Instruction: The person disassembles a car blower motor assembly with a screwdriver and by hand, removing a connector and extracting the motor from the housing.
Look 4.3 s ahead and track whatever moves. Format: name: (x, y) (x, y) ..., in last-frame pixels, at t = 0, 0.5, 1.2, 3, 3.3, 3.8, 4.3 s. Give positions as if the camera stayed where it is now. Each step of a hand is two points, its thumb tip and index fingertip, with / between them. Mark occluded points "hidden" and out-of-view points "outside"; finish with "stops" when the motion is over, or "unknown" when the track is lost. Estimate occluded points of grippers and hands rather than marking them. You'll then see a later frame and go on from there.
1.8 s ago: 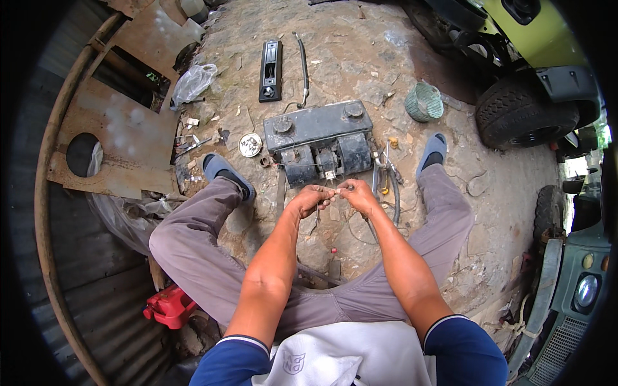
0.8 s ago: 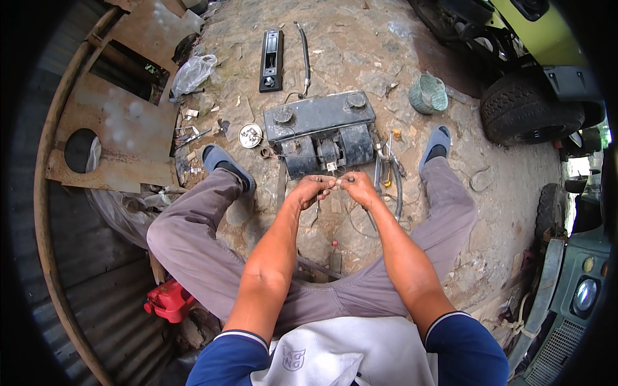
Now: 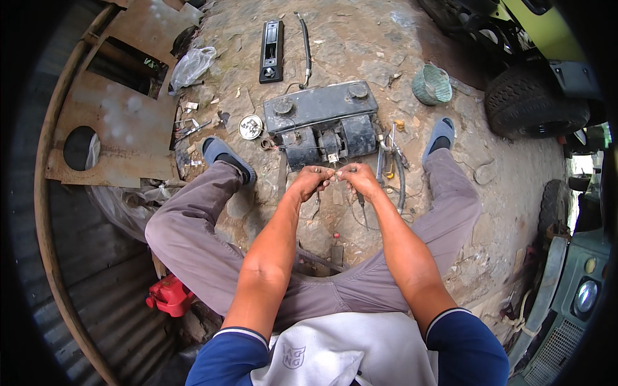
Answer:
dark-handled screwdriver: (361, 200) (366, 201) (368, 203) (362, 201) (361, 191) (357, 187) (366, 167)
small silver wrench: (319, 194) (318, 197) (318, 198) (260, 173) (278, 180) (309, 193) (342, 207)
left hand: (332, 172)/(335, 174) (333, 172)/(335, 175) (333, 169)/(334, 175) (257, 160)/(259, 159) (250, 137)/(250, 140) (296, 184)/(300, 187) (340, 177)/(344, 180)
right hand: (340, 173)/(340, 174) (342, 174)/(341, 174) (341, 174)/(342, 176) (346, 178)/(348, 181) (348, 187)/(351, 190) (351, 167)/(351, 166) (377, 144)/(369, 145)

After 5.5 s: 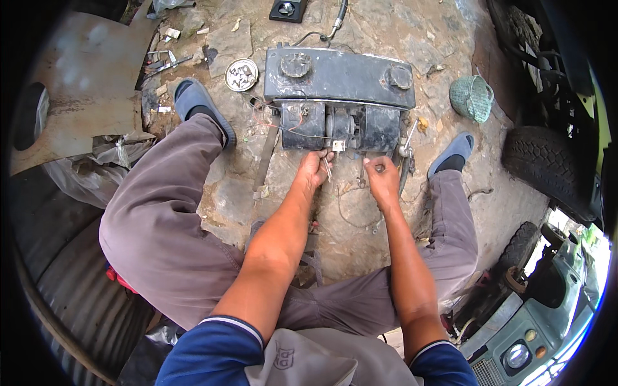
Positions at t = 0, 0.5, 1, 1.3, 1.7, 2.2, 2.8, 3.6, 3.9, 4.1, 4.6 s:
black blower motor assembly: (339, 98) (339, 90) (339, 66) (344, 65) (340, 65) (343, 70) (337, 66) (341, 66) (342, 67) (341, 65) (336, 64)
dark-handled screwdriver: (380, 169) (400, 136) (351, 162) (354, 171) (344, 185) (340, 173) (326, 172) (333, 170) (413, 116) (402, 92) (386, 71)
small silver wrench: (327, 169) (327, 163) (317, 125) (325, 125) (333, 140) (339, 130) (326, 128) (327, 127) (329, 130) (331, 129) (327, 133)
left hand: (324, 150)/(326, 147) (322, 140)/(326, 137) (314, 99)/(322, 95) (319, 102)/(328, 98) (319, 106)/(328, 98) (327, 107)/(324, 100) (317, 107)/(324, 107) (324, 111)/(330, 108) stops
right hand: (367, 159)/(378, 159) (386, 130)/(403, 125) (328, 127)/(335, 128) (326, 129)/(334, 130) (337, 145)/(331, 147) (341, 134)/(335, 136) (332, 130)/(324, 132) (336, 126)/(329, 129) (422, 99)/(409, 98) (438, 55)/(424, 50) (408, 29)/(397, 27)

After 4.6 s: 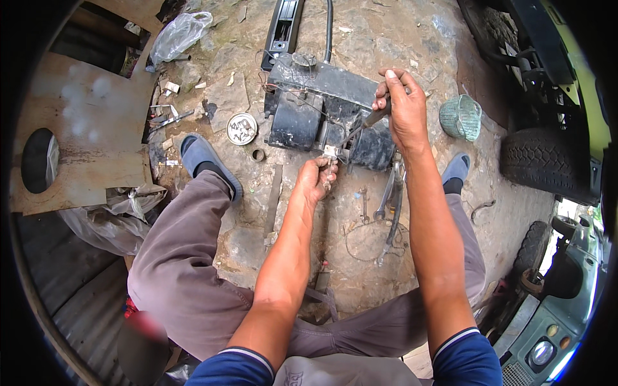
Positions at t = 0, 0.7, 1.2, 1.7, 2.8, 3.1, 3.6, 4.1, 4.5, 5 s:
dark-handled screwdriver: (375, 118) (371, 119) (364, 116) (366, 120) (367, 120) (370, 121) (364, 120) (360, 118) (350, 112) (357, 118)
right hand: (390, 73)/(380, 72) (385, 75)/(376, 76) (365, 106)/(378, 97) (364, 105)/(378, 94) (363, 104)/(386, 101) (366, 107)/(388, 103) (362, 99)/(377, 100) (349, 97)/(370, 91) (343, 95)/(363, 93) (356, 103)/(376, 98)

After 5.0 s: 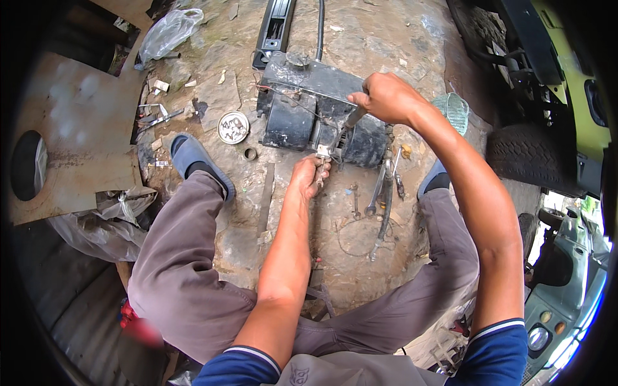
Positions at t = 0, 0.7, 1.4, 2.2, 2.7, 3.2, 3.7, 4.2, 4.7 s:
left hand: (320, 162)/(327, 156) (322, 160)/(329, 156) (322, 161)/(329, 157) (321, 163)/(330, 158) (321, 162)/(330, 158) (322, 158)/(329, 155) (324, 148)/(329, 154) stops
right hand: (353, 102)/(372, 97) (348, 99)/(367, 94) (353, 101)/(369, 98) (352, 102)/(372, 99) (355, 109)/(373, 107) (346, 104)/(359, 97) (352, 102)/(364, 102) (352, 104)/(370, 97) (353, 105)/(371, 99)

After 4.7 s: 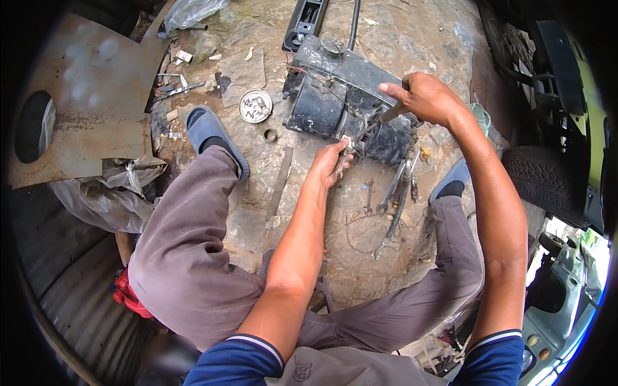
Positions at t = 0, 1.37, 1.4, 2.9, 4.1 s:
dark-handled screwdriver: (391, 114) (384, 116) (387, 116) (433, 113) (401, 147)
right hand: (388, 100)/(405, 97) (386, 94)/(397, 106) (389, 97)/(399, 108) (436, 86)/(430, 90) (355, 141)/(359, 139)

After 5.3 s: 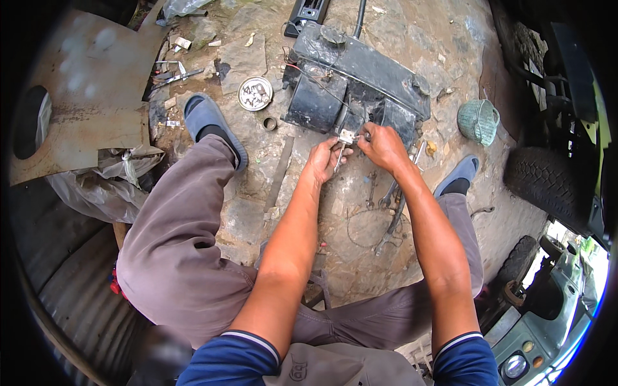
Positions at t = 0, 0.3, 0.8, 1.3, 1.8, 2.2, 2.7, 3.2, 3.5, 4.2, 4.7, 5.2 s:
dark-handled screwdriver: (370, 137) (368, 136) (367, 138) (369, 137) (378, 135) (373, 138) (379, 143) (366, 154) (364, 154) (374, 149) (386, 152) (391, 164)
small silver wrench: (339, 158) (331, 165) (331, 177) hidden hidden hidden hidden hidden hidden hidden (339, 180) (339, 180)
left hand: (335, 138)/(347, 138) (333, 149)/(339, 148) (327, 159)/(329, 160) (331, 151)/(331, 153) (349, 133)/(350, 134) (351, 132)/(354, 134) (350, 140)/(352, 142) (321, 156)/(322, 158) (320, 152)/(320, 156) (361, 138)/(361, 137) (352, 135)/(355, 132) (363, 146)/(367, 143)
right hand: (361, 140)/(367, 136) (359, 140)/(366, 136) (359, 142)/(366, 136) (361, 138)/(362, 134) (366, 136)/(364, 134) (363, 140)/(365, 135) (363, 144)/(363, 145) (356, 154)/(358, 153) (354, 154)/(356, 153) (364, 146)/(367, 142) (372, 146)/(372, 143) (377, 160)/(379, 153)

